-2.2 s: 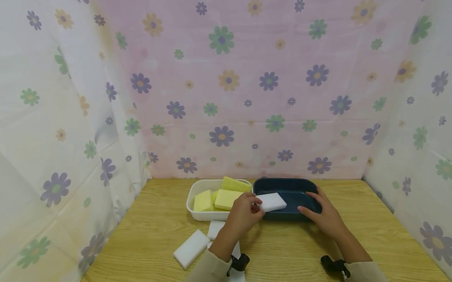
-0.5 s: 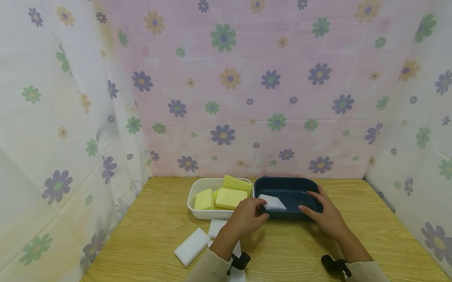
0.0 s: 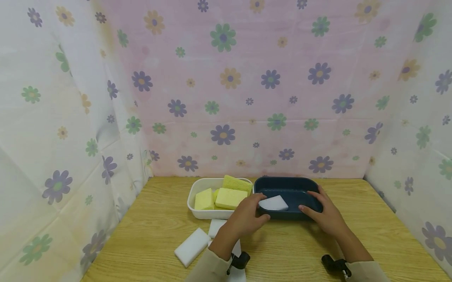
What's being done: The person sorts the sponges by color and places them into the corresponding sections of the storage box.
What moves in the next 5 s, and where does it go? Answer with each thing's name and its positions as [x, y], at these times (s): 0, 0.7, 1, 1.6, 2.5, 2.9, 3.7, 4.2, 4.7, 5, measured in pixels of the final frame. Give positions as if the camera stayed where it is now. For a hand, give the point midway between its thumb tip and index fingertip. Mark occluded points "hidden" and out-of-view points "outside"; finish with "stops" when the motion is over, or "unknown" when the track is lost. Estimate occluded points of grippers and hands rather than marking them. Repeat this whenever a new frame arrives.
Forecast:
white sponge: [192, 247] [192, 247] [192, 247] [192, 247] [193, 245] [192, 243] [190, 235] [199, 222] [211, 203] [217, 196]
left hand: [264, 206] [252, 205] [232, 211] [203, 224] [188, 250] [185, 248] [183, 239] [191, 225] [201, 206] [206, 198]

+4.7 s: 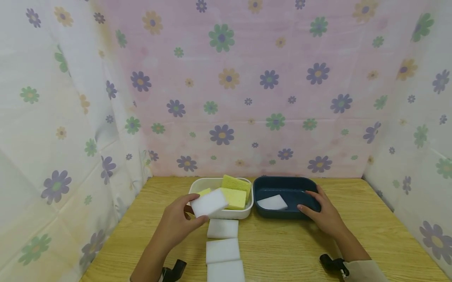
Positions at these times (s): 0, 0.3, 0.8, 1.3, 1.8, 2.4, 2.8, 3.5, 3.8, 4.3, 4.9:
white sponge: [209, 203] [215, 196] [233, 183] [241, 179] [248, 183] [263, 191] [266, 197] [268, 200] stops
left hand: [200, 206] [205, 198] [221, 183] [228, 179] [235, 182] [249, 195] [253, 200] stops

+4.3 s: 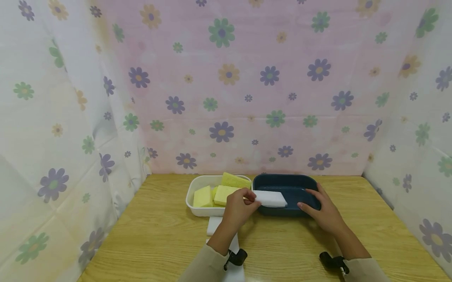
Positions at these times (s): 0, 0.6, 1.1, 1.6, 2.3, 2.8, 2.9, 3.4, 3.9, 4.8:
white sponge: [234, 244] [234, 244] [234, 244] [234, 244] [234, 244] [234, 244] [234, 244] [234, 244] [221, 249] [222, 244]
left hand: [254, 201] [254, 201] [257, 202] [261, 205] [259, 205] [243, 205] [239, 206] [220, 222] [211, 246] [212, 250]

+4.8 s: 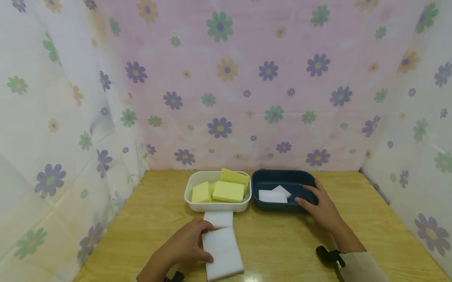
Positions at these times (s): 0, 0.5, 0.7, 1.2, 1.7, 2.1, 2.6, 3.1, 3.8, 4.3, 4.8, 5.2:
white sponge: [219, 240] [216, 238] [215, 237] [214, 234] [221, 224] [231, 212] [245, 194] [259, 189] [271, 187] [275, 188] stops
left hand: [210, 245] [208, 243] [206, 241] [204, 234] [212, 223] [219, 210] [231, 193] [245, 188] [257, 185] [261, 187] [260, 188] [257, 184]

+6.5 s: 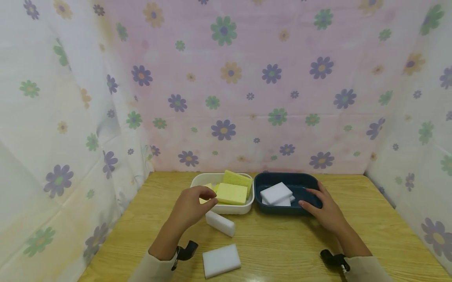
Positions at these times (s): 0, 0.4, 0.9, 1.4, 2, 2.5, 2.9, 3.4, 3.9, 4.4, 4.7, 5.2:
white sponge: [220, 223] [220, 223] [220, 223] [221, 222] [222, 224] [222, 221] [222, 216] [224, 214] [230, 211] [239, 202] [245, 196] [256, 193]
left hand: [212, 199] [204, 205] [204, 211] [205, 214] [206, 217] [206, 218] [207, 217] [209, 213] [216, 210] [223, 203] [229, 197] [238, 193]

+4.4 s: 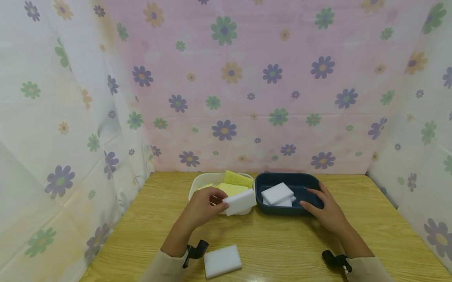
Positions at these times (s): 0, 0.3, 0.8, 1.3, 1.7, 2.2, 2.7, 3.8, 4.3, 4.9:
white sponge: [239, 202] [245, 197] [257, 193] [268, 192] [278, 193] [289, 192] [293, 193] stops
left hand: [224, 203] [230, 198] [239, 194] [251, 191] [263, 192] [275, 192] [276, 196] [272, 193] [271, 198] [275, 196]

